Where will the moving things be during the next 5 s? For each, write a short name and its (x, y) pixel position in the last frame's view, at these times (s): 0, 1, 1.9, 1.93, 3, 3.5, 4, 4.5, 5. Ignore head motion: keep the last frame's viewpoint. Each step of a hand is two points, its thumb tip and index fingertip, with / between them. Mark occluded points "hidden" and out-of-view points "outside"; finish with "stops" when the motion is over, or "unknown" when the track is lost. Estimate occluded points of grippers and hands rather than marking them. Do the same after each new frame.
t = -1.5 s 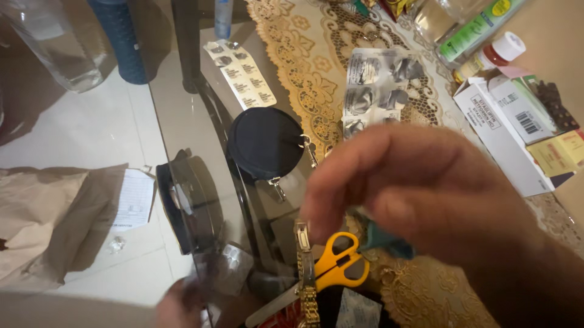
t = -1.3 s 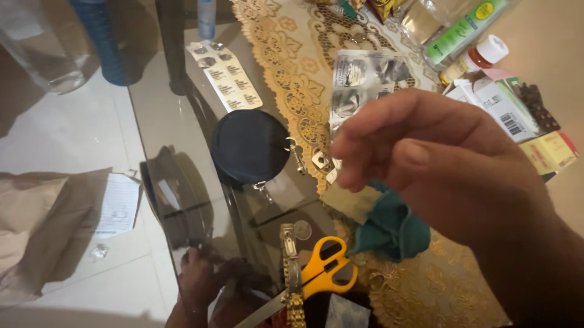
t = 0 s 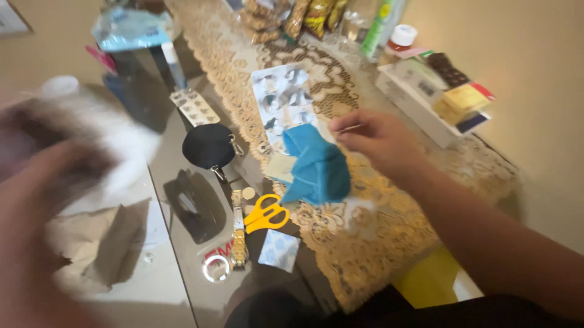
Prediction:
blue cloth: (315, 169) (327, 162) (360, 172) (370, 175) (373, 175) (373, 175) (368, 175) (444, 244) (444, 244)
dark brown blister pack: hidden (282, 131) (239, 171) stops
right hand: (342, 139)/(335, 130) (325, 156)/(320, 123) (358, 174)/(349, 142) (371, 166)/(360, 138) (399, 125)/(390, 101) (329, 203)/(318, 163) (353, 170)/(337, 149) (282, 137)/(284, 121) (275, 152)/(267, 137)

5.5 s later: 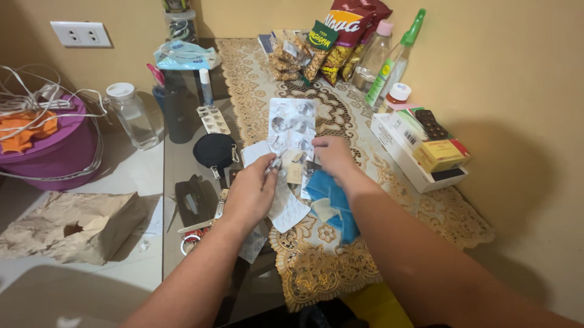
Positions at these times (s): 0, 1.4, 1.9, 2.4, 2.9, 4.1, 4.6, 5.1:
large silver blister pack: (292, 126) (247, 135) (275, 147) (373, 116) (390, 142) (385, 147) stops
long cream blister pack: (293, 166) (249, 147) (279, 158) (376, 125) (362, 152) (365, 173) stops
pink foil blister pack with white back: (287, 209) (287, 209) (287, 209) (287, 209) (287, 209) (300, 174) (289, 187) (282, 188)
pink foil blister pack with red stripe: (270, 150) (270, 150) (270, 150) (270, 150) (270, 150) (275, 178) (279, 178) (280, 174)
left hand: (274, 170)/(272, 155) (253, 131)/(261, 125) (263, 145)/(264, 135) (271, 138)/(268, 132) (258, 163)/(257, 146) (276, 174)/(268, 160) (274, 163)/(271, 159) (284, 170)/(268, 152)
right hand: (316, 150)/(313, 144) (300, 148)/(310, 131) (316, 169)/(315, 152) (400, 142)/(391, 122) (377, 174)/(365, 158) (339, 159)/(341, 146) (322, 168)/(328, 164) (328, 171)/(325, 171)

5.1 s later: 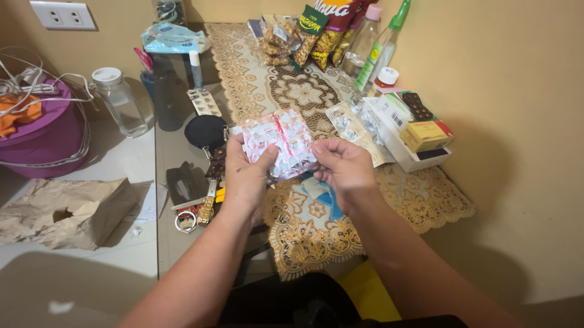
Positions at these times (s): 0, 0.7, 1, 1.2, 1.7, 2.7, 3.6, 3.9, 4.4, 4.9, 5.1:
pink foil blister pack with white back: (278, 144) (283, 145) (283, 147) (289, 147) (325, 55) (290, 145) (302, 147) (303, 146) (301, 136) (303, 139) (303, 142)
pink foil blister pack with red stripe: (272, 146) (268, 144) (267, 143) (266, 143) (271, 160) (288, 195) stops
left hand: (274, 147)/(258, 130) (279, 146)/(265, 130) (279, 147)/(265, 133) (268, 144)/(260, 138) (260, 153)/(254, 147) (270, 148)/(272, 156) (268, 153)/(283, 144) (260, 143)/(295, 143) (293, 145)/(297, 138) (299, 149)/(295, 131) (300, 150)/(293, 129)
right hand: (317, 148)/(314, 149) (319, 152)/(315, 150) (319, 154)/(315, 151) (325, 149)/(323, 146) (351, 92)/(355, 83) (301, 146)/(300, 136) (330, 159)/(323, 152) (331, 160)/(318, 154) (339, 132)/(325, 134) (326, 137)/(319, 144) (324, 140)/(317, 145)

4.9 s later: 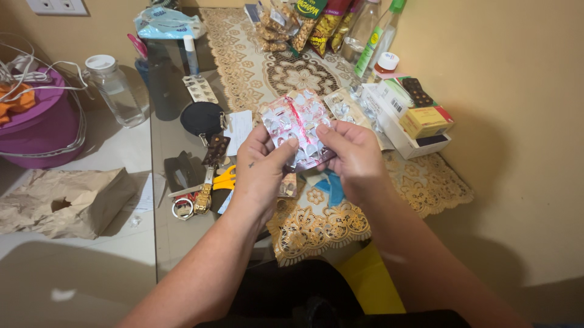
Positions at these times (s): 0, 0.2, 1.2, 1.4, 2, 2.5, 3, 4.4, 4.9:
yellow-handled scissors: (224, 179) (224, 179) (224, 179) (225, 182) (228, 186) (226, 184) (249, 171) (279, 125) (296, 103)
pink foil blister pack with white back: (298, 129) (298, 132) (295, 139) (286, 141) (238, 132) (234, 129) (224, 127) (252, 139) (231, 110)
left hand: (295, 140)/(291, 121) (296, 141)/(289, 120) (268, 135)/(285, 140) (276, 155)/(275, 135) (235, 149)/(226, 127) (234, 143)/(222, 125) (225, 139)/(210, 122) (248, 134)/(251, 131) (236, 127)/(250, 126)
right hand: (323, 127)/(315, 135) (320, 131)/(313, 136) (318, 150)/(314, 144) (312, 146)/(311, 124) (234, 175)/(225, 150) (243, 184)/(237, 164) (269, 170)/(271, 158) (278, 151)/(271, 138) (295, 126)/(286, 114)

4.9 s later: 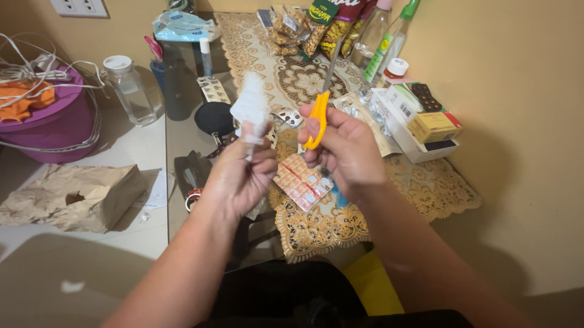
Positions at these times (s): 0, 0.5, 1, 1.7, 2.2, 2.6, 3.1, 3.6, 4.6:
yellow-handled scissors: (322, 102) (319, 102) (318, 99) (334, 95) (339, 105) (340, 109) (343, 116) (333, 126) (322, 143)
pink foil blister pack with white back: (251, 109) (231, 128) (235, 126) (283, 124) (283, 122) (284, 122) (292, 126) (291, 131) (56, 133)
left hand: (255, 125)/(268, 125) (257, 137)/(247, 151) (259, 144)/(250, 156) (246, 129)/(283, 131) (276, 135)/(278, 123) (276, 136)/(278, 126) (283, 135)/(288, 128) (284, 143)/(292, 128) (83, 152)/(41, 132)
right hand: (313, 126)/(303, 114) (309, 127)/(301, 115) (308, 126)/(298, 113) (317, 117)/(316, 104) (318, 125)/(323, 111) (319, 128)/(323, 116) (329, 126)/(330, 132) (321, 131)/(318, 132) (319, 164)/(314, 156)

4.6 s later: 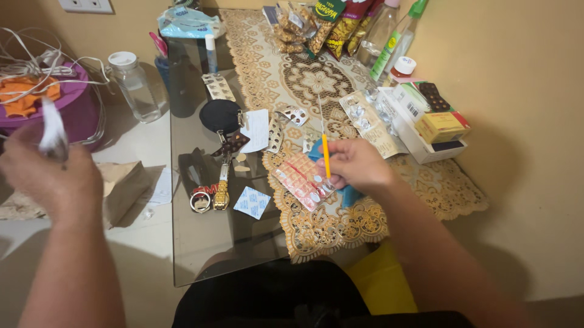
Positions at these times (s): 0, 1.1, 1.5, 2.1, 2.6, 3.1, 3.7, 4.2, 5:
yellow-handled scissors: (325, 143) (298, 159) (283, 161) stops
pink foil blister pack with white back: (53, 130) (28, 269) stops
pink foil blister pack with red stripe: (306, 180) (289, 179) (289, 150) (364, 114) (360, 113) (372, 116) stops
small silver blister strip: (293, 115) (293, 115) (293, 115) (293, 115) (293, 115) (289, 114) (256, 104) (270, 113) (432, 96)
left hand: (81, 148)/(38, 128) (281, 178)/(270, 165) (270, 153)/(260, 144) (267, 158)/(262, 150) (261, 160)/(258, 156) (296, 179)/(294, 173) (263, 107)/(257, 90) (278, 119)/(271, 99) (289, 151)/(282, 134)
right hand: (322, 163)/(316, 155) (311, 169)/(313, 156) (320, 147)/(315, 134) (372, 119)/(381, 105) (367, 123)/(362, 108) (294, 121)/(294, 104) (288, 116)/(278, 97) (291, 120)/(288, 119) (450, 96)/(448, 90)

